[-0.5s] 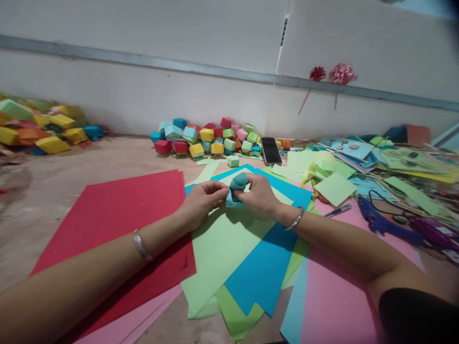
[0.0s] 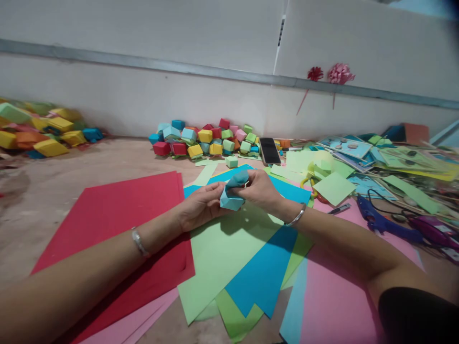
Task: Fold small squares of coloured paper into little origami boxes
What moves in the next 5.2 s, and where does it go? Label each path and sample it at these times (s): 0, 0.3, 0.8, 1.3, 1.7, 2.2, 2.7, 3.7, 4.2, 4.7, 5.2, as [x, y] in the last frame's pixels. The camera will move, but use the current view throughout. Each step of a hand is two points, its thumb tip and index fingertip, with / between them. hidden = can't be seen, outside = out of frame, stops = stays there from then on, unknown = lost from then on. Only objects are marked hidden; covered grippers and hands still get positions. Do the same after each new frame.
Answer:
left hand: [228, 184]/[232, 188] [228, 185]/[229, 183] [227, 205]/[227, 202] [227, 205]/[224, 206] [227, 204]/[225, 204] [232, 203]/[236, 182] [231, 201]/[233, 187] [231, 202]/[234, 185] [226, 203]/[236, 185] [227, 203]/[231, 176] [232, 198]/[230, 186]
right hand: [228, 191]/[230, 191] [232, 187]/[231, 186] [237, 190]/[232, 192] [236, 194]/[232, 197] [237, 191]/[241, 195] [233, 189]/[232, 185] [235, 184]/[235, 183] [247, 183]/[235, 188] [238, 188]/[240, 193] [234, 188]/[236, 191] unknown

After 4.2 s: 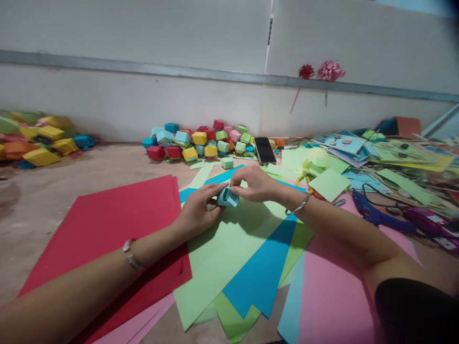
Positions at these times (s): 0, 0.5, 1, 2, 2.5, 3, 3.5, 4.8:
light blue origami box: [228, 197] [227, 196] [229, 196] [225, 202] [225, 201] [227, 204] [226, 205] [223, 211]
left hand: [222, 204]/[232, 186] [223, 204]/[226, 177] [227, 199]/[225, 187] [215, 193]/[219, 176] [216, 197]/[224, 179] [216, 199]/[224, 181] [217, 200]/[226, 182] [221, 183]/[235, 203]

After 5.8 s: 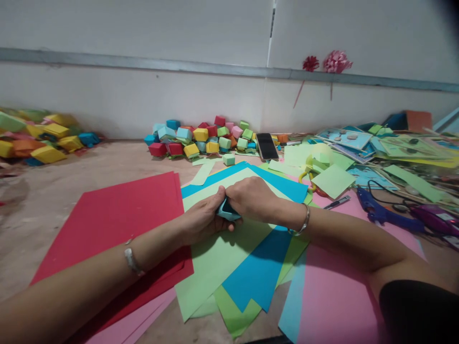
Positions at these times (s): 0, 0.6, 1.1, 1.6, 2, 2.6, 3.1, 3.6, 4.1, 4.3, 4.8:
light blue origami box: [228, 210] [232, 207] [229, 205] [227, 203] [227, 204] [222, 195] [208, 193] [222, 179] [223, 192] stops
left hand: [230, 184]/[240, 206] [230, 188]/[244, 204] [227, 185]/[239, 198] [226, 185]/[236, 197] [229, 187]/[237, 200] [221, 178]/[231, 191] [206, 173]/[223, 188] [223, 185]/[216, 175] [219, 196]/[220, 199] [219, 196]/[220, 200] [219, 202]/[220, 203]
right hand: [230, 195]/[232, 202] [240, 203]/[238, 207] [237, 197]/[237, 204] [234, 192]/[238, 197] [231, 191]/[236, 198] [222, 188]/[217, 177] [216, 204]/[207, 186] [230, 184]/[221, 171] [231, 193]/[217, 187] [228, 193]/[219, 191] [231, 199]/[225, 201]

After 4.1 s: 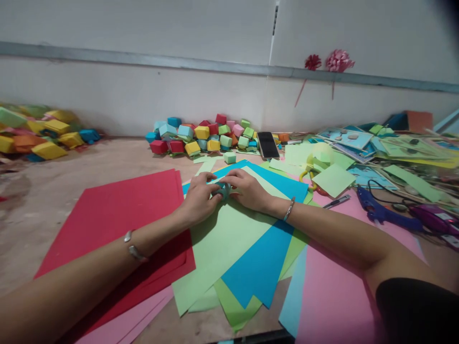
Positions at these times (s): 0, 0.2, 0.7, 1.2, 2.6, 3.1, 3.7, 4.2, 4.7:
light blue origami box: [224, 190] [224, 191] [225, 193] [225, 198] [225, 204] [226, 206] [226, 199] [230, 201] [223, 204]
left hand: [220, 194]/[221, 197] [220, 194]/[221, 198] [220, 199]/[221, 201] [221, 202]/[219, 208] [224, 206]/[225, 207] [221, 211]/[224, 212] [217, 204]/[225, 204] [228, 208]/[226, 208] [223, 209]/[220, 210]
right hand: [232, 191]/[218, 185] [229, 191]/[220, 189] [232, 197]/[226, 199] [235, 198]/[230, 202] [231, 196]/[226, 206] [232, 202]/[227, 206] [236, 196]/[225, 202] [234, 198]/[226, 207] [224, 211]/[225, 211]

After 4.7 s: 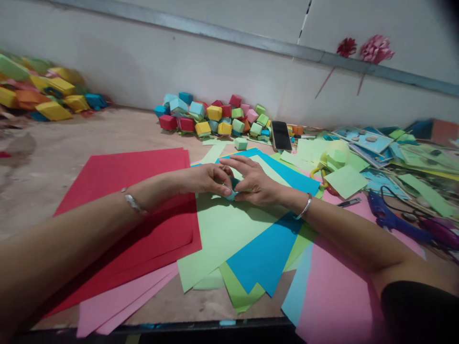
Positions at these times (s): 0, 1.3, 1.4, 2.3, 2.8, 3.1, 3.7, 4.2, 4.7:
light blue origami box: [232, 190] [228, 191] [230, 191] [232, 205] [229, 191] [235, 197] [237, 196] [236, 189] [236, 187]
left hand: [232, 195]/[228, 196] [229, 177]/[230, 182] [231, 177]/[230, 183] [223, 196]/[224, 199] [238, 167]/[243, 174] [239, 169]/[253, 183] [236, 169]/[248, 174] [229, 160]/[243, 163] [232, 162]/[241, 161]
right hand: [231, 197]/[232, 197] [230, 186]/[230, 183] [235, 176]/[234, 178] [240, 196]/[239, 197] [243, 181]/[240, 186] [241, 187]/[238, 191] [235, 182]/[236, 184] [229, 196]/[231, 192] [233, 189]/[231, 189]

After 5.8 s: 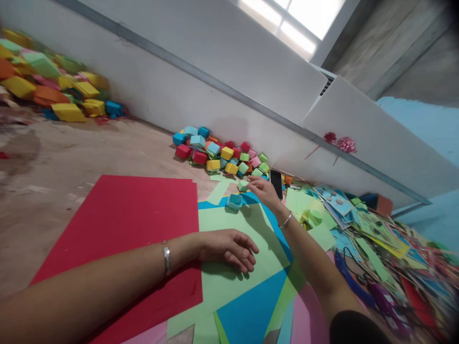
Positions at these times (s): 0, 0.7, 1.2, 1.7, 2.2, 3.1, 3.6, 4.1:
light blue origami box: [235, 203] [235, 203] [235, 203] [229, 205] [230, 204] [235, 212] [236, 219] [239, 207]
light green origami box: [243, 185] [247, 197] [246, 199] hidden hidden hidden hidden hidden
left hand: [249, 259]/[256, 254] [250, 260]/[255, 254] [247, 226]/[240, 217] [230, 213]/[229, 195] [231, 205]/[232, 194] [235, 213]/[232, 216] [238, 216]/[234, 220] [240, 217]/[241, 202]
right hand: [246, 187]/[243, 186] [255, 198]/[247, 190] [249, 205]/[241, 186] [242, 209]/[233, 193] [239, 209]/[233, 203] [233, 223]/[235, 219] [230, 232]/[231, 228] [236, 214]/[237, 207]

